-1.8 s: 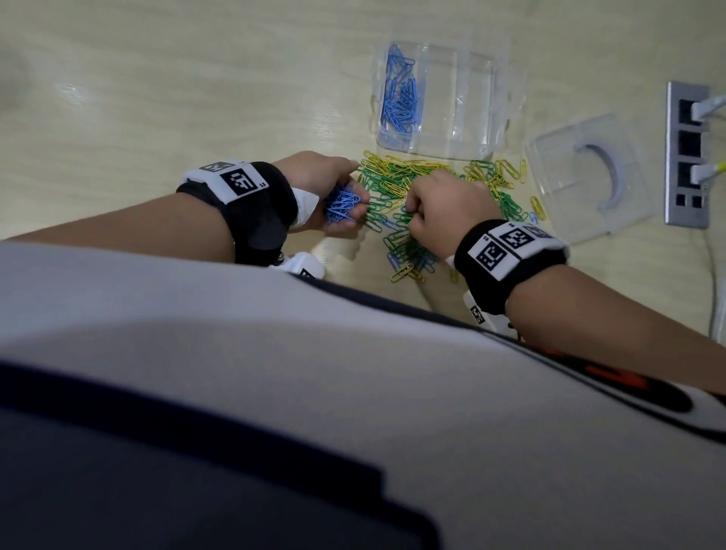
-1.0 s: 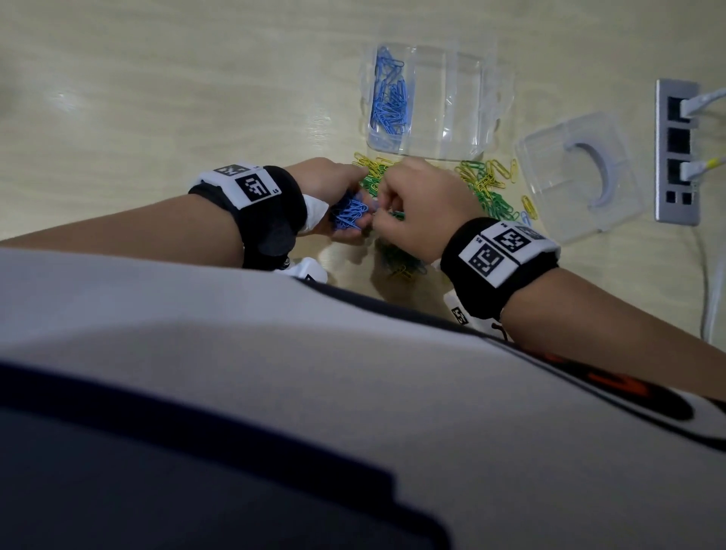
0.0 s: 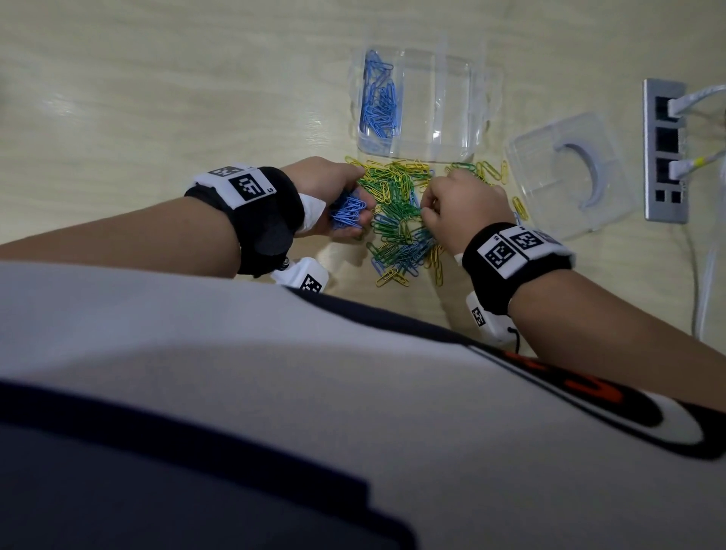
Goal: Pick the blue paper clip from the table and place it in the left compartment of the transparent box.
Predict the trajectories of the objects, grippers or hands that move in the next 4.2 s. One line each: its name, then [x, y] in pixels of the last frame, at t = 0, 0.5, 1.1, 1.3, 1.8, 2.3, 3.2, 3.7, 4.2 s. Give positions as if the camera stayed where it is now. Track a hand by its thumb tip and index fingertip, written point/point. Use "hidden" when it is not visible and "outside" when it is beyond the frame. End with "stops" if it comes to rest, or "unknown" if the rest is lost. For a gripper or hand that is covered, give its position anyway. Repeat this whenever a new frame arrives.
bunch of blue paper clips: [348, 211] [347, 209] [335, 153] [329, 140] [356, 116] [378, 115] hidden hidden hidden
pile of green and yellow paper clips: [404, 210] [404, 210] [404, 210] [404, 210] [404, 210] [404, 210] [409, 212] [437, 213] [437, 213]
left hand: [364, 168]/[372, 204] [363, 167]/[372, 202] [345, 107]/[360, 141] [336, 92]/[353, 125] [349, 64]/[374, 105] [363, 64]/[386, 96] [364, 168]/[371, 181] [373, 174]/[383, 202] [387, 171]/[400, 206]
right hand: [429, 200]/[427, 201] [412, 192]/[420, 196] [417, 145]/[416, 140] [396, 110]/[391, 97] [396, 173]/[393, 141] [400, 177]/[398, 147] [377, 215]/[384, 204] [416, 188]/[407, 181] [431, 185]/[423, 180]

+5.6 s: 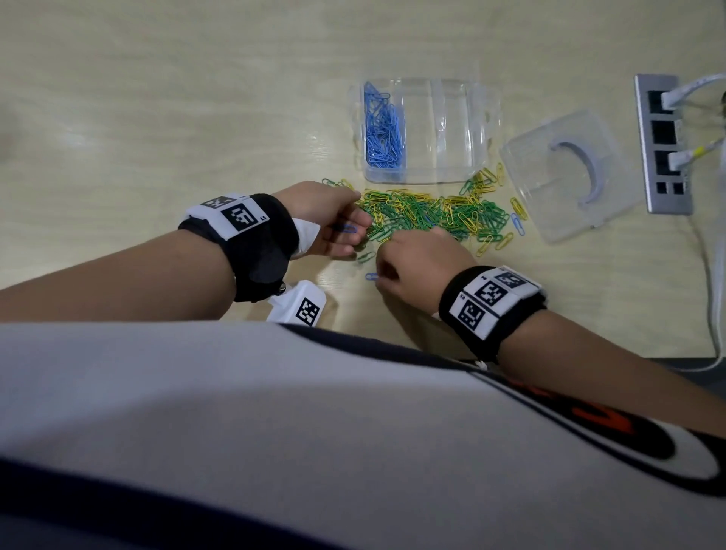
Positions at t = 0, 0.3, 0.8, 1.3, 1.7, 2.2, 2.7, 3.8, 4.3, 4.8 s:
bunch of blue paper clips: [347, 229] [356, 235] [371, 233] [362, 235] [374, 239] [386, 241] [377, 235] [364, 236] [384, 246] [374, 240]
blue paper clip: [373, 277] [387, 255] hidden hidden hidden hidden hidden hidden hidden hidden
left hand: [360, 194]/[368, 222] [369, 195]/[377, 230] [388, 201]/[392, 230] [374, 200]/[382, 232] [386, 201]/[395, 238] [402, 195]/[408, 232] [381, 220]/[394, 232] [379, 224]/[389, 234] [408, 206]/[410, 237] [395, 196]/[401, 234]
right hand: [372, 272]/[380, 265] [386, 249]/[391, 249] [412, 273]/[421, 270] [411, 251]/[419, 249] [422, 248]/[424, 248] [404, 240]/[392, 228] [389, 241]/[403, 239] [385, 277]/[403, 270] [409, 222]/[397, 223] [433, 227]/[432, 230]

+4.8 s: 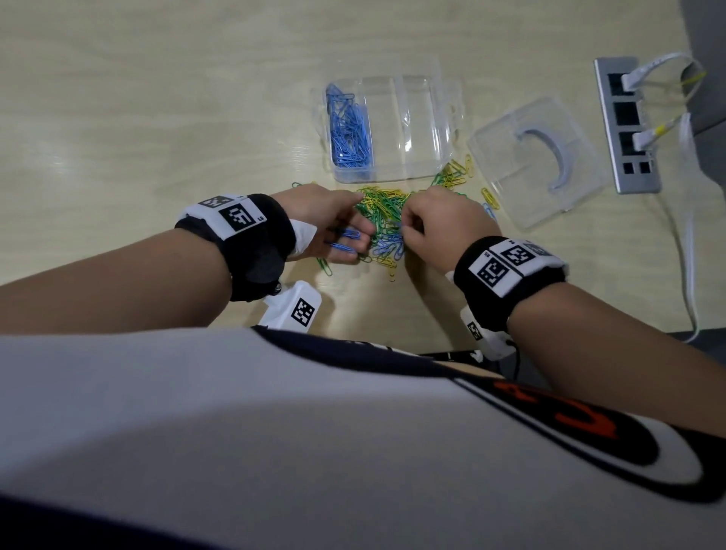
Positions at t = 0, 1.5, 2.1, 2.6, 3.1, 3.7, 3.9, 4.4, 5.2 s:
left hand: [364, 194]/[372, 232] [355, 181]/[373, 234] [359, 183]/[374, 232] [351, 182]/[367, 230] [352, 183]/[367, 232] [350, 181]/[364, 231] [351, 180]/[364, 231] [352, 185]/[364, 232] [348, 195]/[358, 227]
right hand: [405, 223]/[405, 225] [401, 237]/[401, 234] [385, 220]/[380, 218] [393, 236]/[398, 235] [400, 208]/[392, 200] [391, 235]/[397, 228] [393, 236]/[400, 226] [385, 230]/[387, 234] [397, 220]/[395, 224]

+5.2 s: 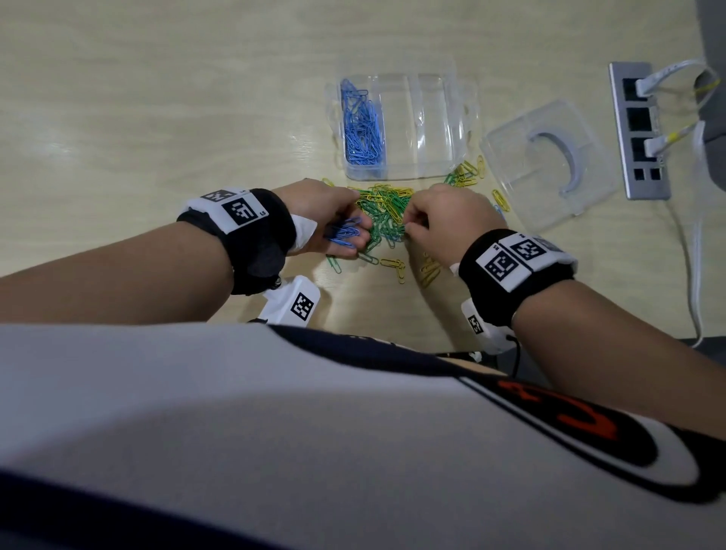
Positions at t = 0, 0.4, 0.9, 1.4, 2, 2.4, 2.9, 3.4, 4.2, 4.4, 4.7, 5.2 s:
bunch of blue paper clips: [345, 232] [361, 233] [350, 229] [344, 229] [335, 231] [360, 235] [355, 229] [368, 233] [357, 233] stops
left hand: [360, 193]/[370, 225] [384, 186]/[389, 214] [360, 178]/[377, 221] [356, 179]/[370, 223] [349, 180]/[363, 225] [380, 198]/[385, 222] [371, 182]/[383, 225] [384, 183]/[394, 227] [371, 184]/[385, 228] stops
right hand: [409, 219]/[406, 223] [380, 212]/[374, 198] [381, 240]/[394, 225] [390, 228]/[394, 225] [386, 235]/[387, 223] [379, 225]/[377, 224] [506, 217]/[505, 209] [405, 217]/[405, 208] [447, 197]/[442, 179] [452, 206]/[446, 188] [451, 210]/[449, 208] [441, 198]/[439, 199]

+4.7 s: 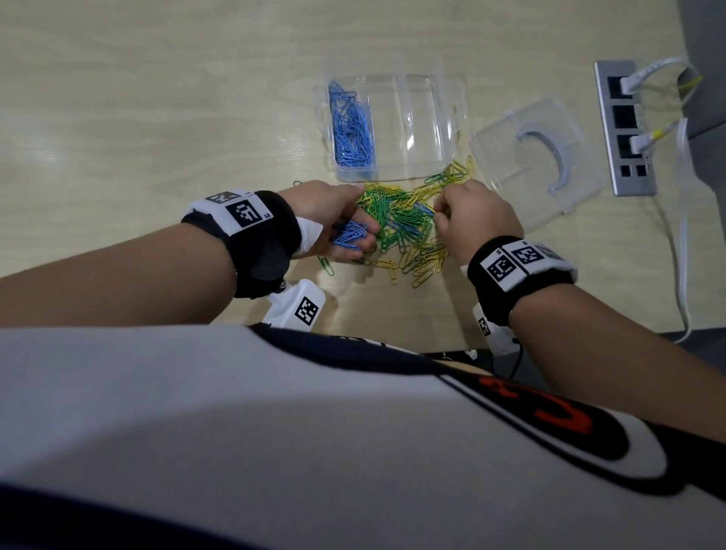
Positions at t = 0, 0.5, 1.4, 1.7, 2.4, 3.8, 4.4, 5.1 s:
blue paper clip: hidden hidden hidden hidden hidden hidden [404, 236] [411, 208]
right hand: [441, 210]/[440, 208] [431, 198]/[430, 199] [428, 211]/[420, 206] [406, 222]/[411, 216] [396, 222]/[403, 221] [381, 207]/[367, 203] [409, 229]/[414, 229] [420, 204]/[413, 200]

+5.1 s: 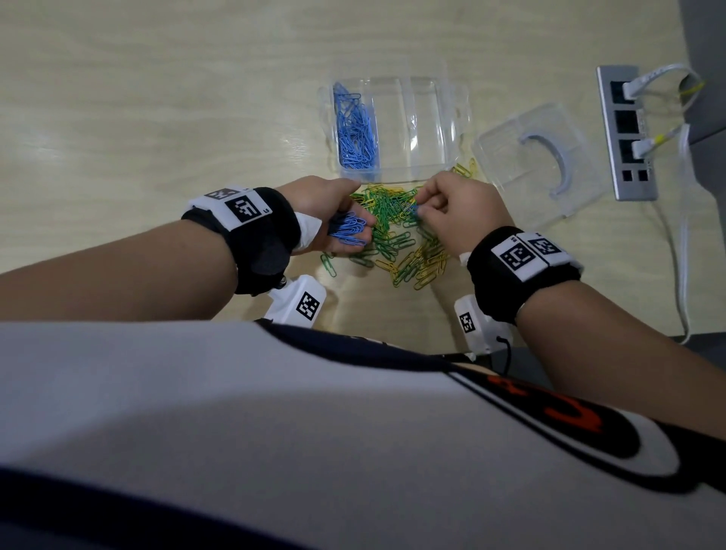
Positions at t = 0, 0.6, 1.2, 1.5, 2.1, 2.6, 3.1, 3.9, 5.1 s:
bunch of blue paper clips: [348, 228] [328, 219] [300, 205] [315, 214] [321, 219] [324, 220] [329, 221] [351, 232] [269, 212]
pile of green and yellow paper clips: [403, 227] [394, 225] [382, 224] [391, 222] [391, 222] [391, 222] [391, 222] [391, 222] [373, 209]
left hand: [360, 181]/[374, 222] [340, 169]/[355, 211] [304, 155]/[326, 196] [323, 165]/[341, 205] [330, 171]/[348, 211] [334, 172]/[351, 212] [342, 173]/[356, 215] [364, 196]/[367, 209] [275, 165]/[295, 201]
right hand: [424, 207]/[416, 203] [411, 228]/[411, 203] [405, 208]/[399, 199] [424, 202]/[419, 201] [412, 223]/[410, 215] [408, 219]/[413, 210] [415, 216]/[420, 211] [371, 209]/[369, 212] [346, 241]/[334, 216]

